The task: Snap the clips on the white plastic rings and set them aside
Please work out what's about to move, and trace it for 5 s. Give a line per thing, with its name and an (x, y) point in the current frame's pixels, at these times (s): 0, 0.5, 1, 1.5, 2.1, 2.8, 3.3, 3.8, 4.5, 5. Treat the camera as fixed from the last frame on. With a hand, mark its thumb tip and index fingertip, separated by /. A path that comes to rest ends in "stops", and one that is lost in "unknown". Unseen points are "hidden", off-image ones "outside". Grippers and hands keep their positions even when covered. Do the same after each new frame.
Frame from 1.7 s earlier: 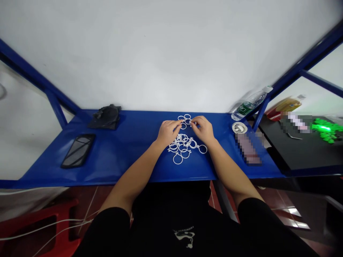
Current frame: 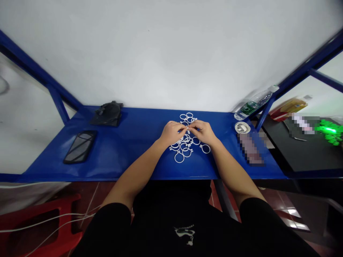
white plastic clip ring: (188, 131) (191, 125) (196, 123) hidden hidden hidden hidden hidden hidden hidden
white plastic clip ring: hidden hidden (186, 137) (184, 132) (187, 129) (195, 126) hidden hidden hidden hidden
white plastic clip ring: hidden hidden hidden hidden hidden hidden (181, 130) (186, 128) (185, 129) (189, 125)
left hand: (186, 128)/(185, 131) (184, 130)/(186, 131) (183, 133)/(185, 135) (182, 128)/(183, 129) (186, 128)/(187, 124) (185, 135)/(188, 135) (184, 134)/(182, 135) (185, 127)/(185, 128) (185, 127)/(185, 129) (176, 133)/(178, 135)
right hand: (188, 128)/(187, 129) (191, 129)/(189, 127) (189, 137)/(187, 135) (188, 133)/(188, 134) (188, 128)/(186, 128) (194, 122)/(191, 122) (192, 125)/(189, 125) (187, 129)/(186, 129) (188, 129)/(184, 128) (192, 124)/(189, 122)

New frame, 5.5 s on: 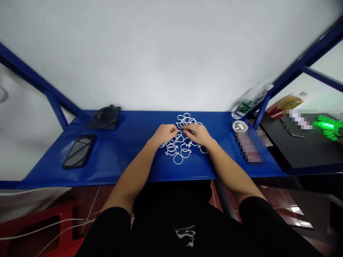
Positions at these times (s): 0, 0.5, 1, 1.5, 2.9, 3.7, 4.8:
white plastic clip ring: (179, 133) (180, 130) (184, 125) (183, 126) hidden hidden hidden
white plastic clip ring: hidden hidden hidden (179, 138) (180, 130) (186, 125) hidden
left hand: (177, 132)/(177, 134) (177, 125)/(176, 130) (180, 127)/(180, 124) (181, 138)/(182, 136) (175, 127)/(178, 125) (184, 138)/(186, 136) (182, 129)/(183, 125)
right hand: (184, 131)/(181, 129) (182, 131)/(181, 129) (189, 125)/(186, 125) (192, 122)/(189, 120) (180, 134)/(179, 131) (189, 125)/(187, 122) (185, 129)/(183, 127)

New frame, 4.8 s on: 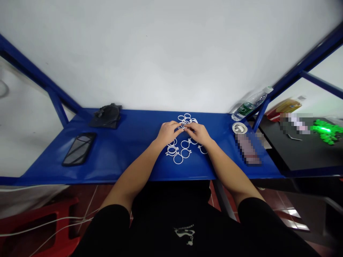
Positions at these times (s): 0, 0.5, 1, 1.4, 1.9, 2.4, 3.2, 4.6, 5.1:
white plastic clip ring: (182, 128) (188, 123) (187, 123) hidden hidden hidden hidden hidden hidden
white plastic clip ring: (185, 144) (185, 144) (185, 144) (185, 141) (182, 130) (183, 129) (184, 126) (186, 134) (184, 131)
left hand: (183, 129)/(183, 125) (185, 134)/(185, 115) (188, 144)/(189, 142) (185, 136)/(186, 139) (181, 127)/(182, 128) (185, 128)/(185, 124) (182, 126)/(182, 120) (185, 130)/(182, 132) (184, 128)/(184, 128)
right hand: (185, 129)/(183, 127) (193, 123)/(189, 122) (191, 123)/(188, 122) (190, 124)/(190, 116) (184, 129)/(182, 128) (186, 126)/(184, 126) (188, 125)/(185, 124) (185, 128)/(182, 128) (186, 127)/(185, 128)

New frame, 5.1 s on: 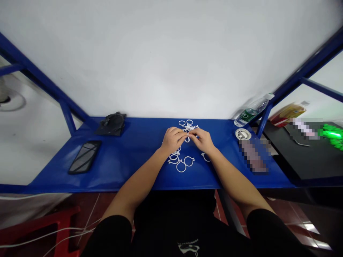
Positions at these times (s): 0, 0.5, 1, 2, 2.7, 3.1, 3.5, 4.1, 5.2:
white plastic clip ring: (187, 138) (191, 133) (187, 139) (187, 139) (187, 139) (187, 139) hidden hidden hidden
white plastic clip ring: hidden hidden (177, 148) (179, 148) (190, 150) (185, 147) (185, 138) (187, 138) (187, 141)
left hand: (187, 135)/(187, 135) (182, 132)/(182, 133) (171, 139)/(175, 139) (174, 144)/(177, 143) (178, 140)/(179, 140) (180, 139)/(181, 139) (186, 139)/(185, 137) (185, 136)/(189, 135) (187, 136)/(186, 138)
right hand: (189, 135)/(188, 135) (192, 132)/(193, 133) (193, 135)/(193, 132) (187, 142)/(185, 139) (195, 148)/(186, 147) (189, 149)/(187, 151) (186, 139)/(187, 141) (187, 137)/(187, 139) (186, 136)/(189, 138)

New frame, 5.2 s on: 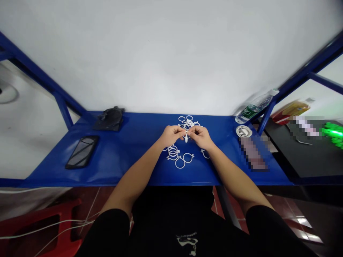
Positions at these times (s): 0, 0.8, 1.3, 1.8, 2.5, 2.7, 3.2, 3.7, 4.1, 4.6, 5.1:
white plastic clip ring: hidden hidden (171, 135) (184, 133) (186, 131) (186, 132) (186, 134) (201, 127) (201, 128) hidden hidden
white plastic clip ring: hidden hidden hidden hidden hidden hidden hidden (169, 143) (174, 133) (182, 135) (182, 138)
left hand: (187, 133)/(185, 134) (184, 128)/(185, 127) (172, 135)/(172, 131) (181, 130)/(185, 130) (181, 133)/(188, 134) (181, 134)/(186, 137) (186, 132)/(185, 134) (172, 137)/(168, 137) (172, 130)/(171, 132) (179, 131)/(178, 134) (182, 129)/(186, 129)
right hand: (186, 133)/(189, 134) (187, 130)/(188, 131) (189, 130)/(190, 131) (185, 133)/(183, 130) (188, 130)/(185, 128) (186, 131)/(184, 130) (186, 133)/(186, 133) (205, 121)/(204, 121) (199, 122)/(200, 115) (182, 138)/(180, 133) (184, 134)/(181, 134)

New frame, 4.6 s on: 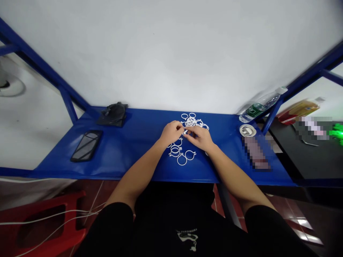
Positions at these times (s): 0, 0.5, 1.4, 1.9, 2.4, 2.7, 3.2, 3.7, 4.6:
white plastic clip ring: (185, 132) (185, 136) (191, 134) (196, 126) hidden hidden hidden hidden hidden
white plastic clip ring: (178, 142) (178, 142) (178, 142) (178, 142) (182, 133) (187, 133) (187, 135) (196, 127) hidden
white plastic clip ring: (167, 143) (167, 143) (167, 143) (167, 143) (167, 143) (167, 143) (167, 143) (167, 143) (188, 135)
left hand: (182, 128)/(181, 131) (185, 126)/(189, 126) (190, 128)/(189, 132) (180, 134)/(180, 132) (183, 129)/(184, 130) (187, 130)/(187, 132) (188, 131)/(187, 134) (173, 137)/(173, 135) (186, 132)/(188, 135)
right hand: (185, 135)/(183, 130) (187, 131)/(184, 131) (191, 127)/(192, 130) (197, 123)/(197, 125) (187, 132)/(186, 130) (188, 130)/(188, 131) (187, 131)/(189, 133) (198, 125)/(199, 127) (188, 133)/(190, 136)

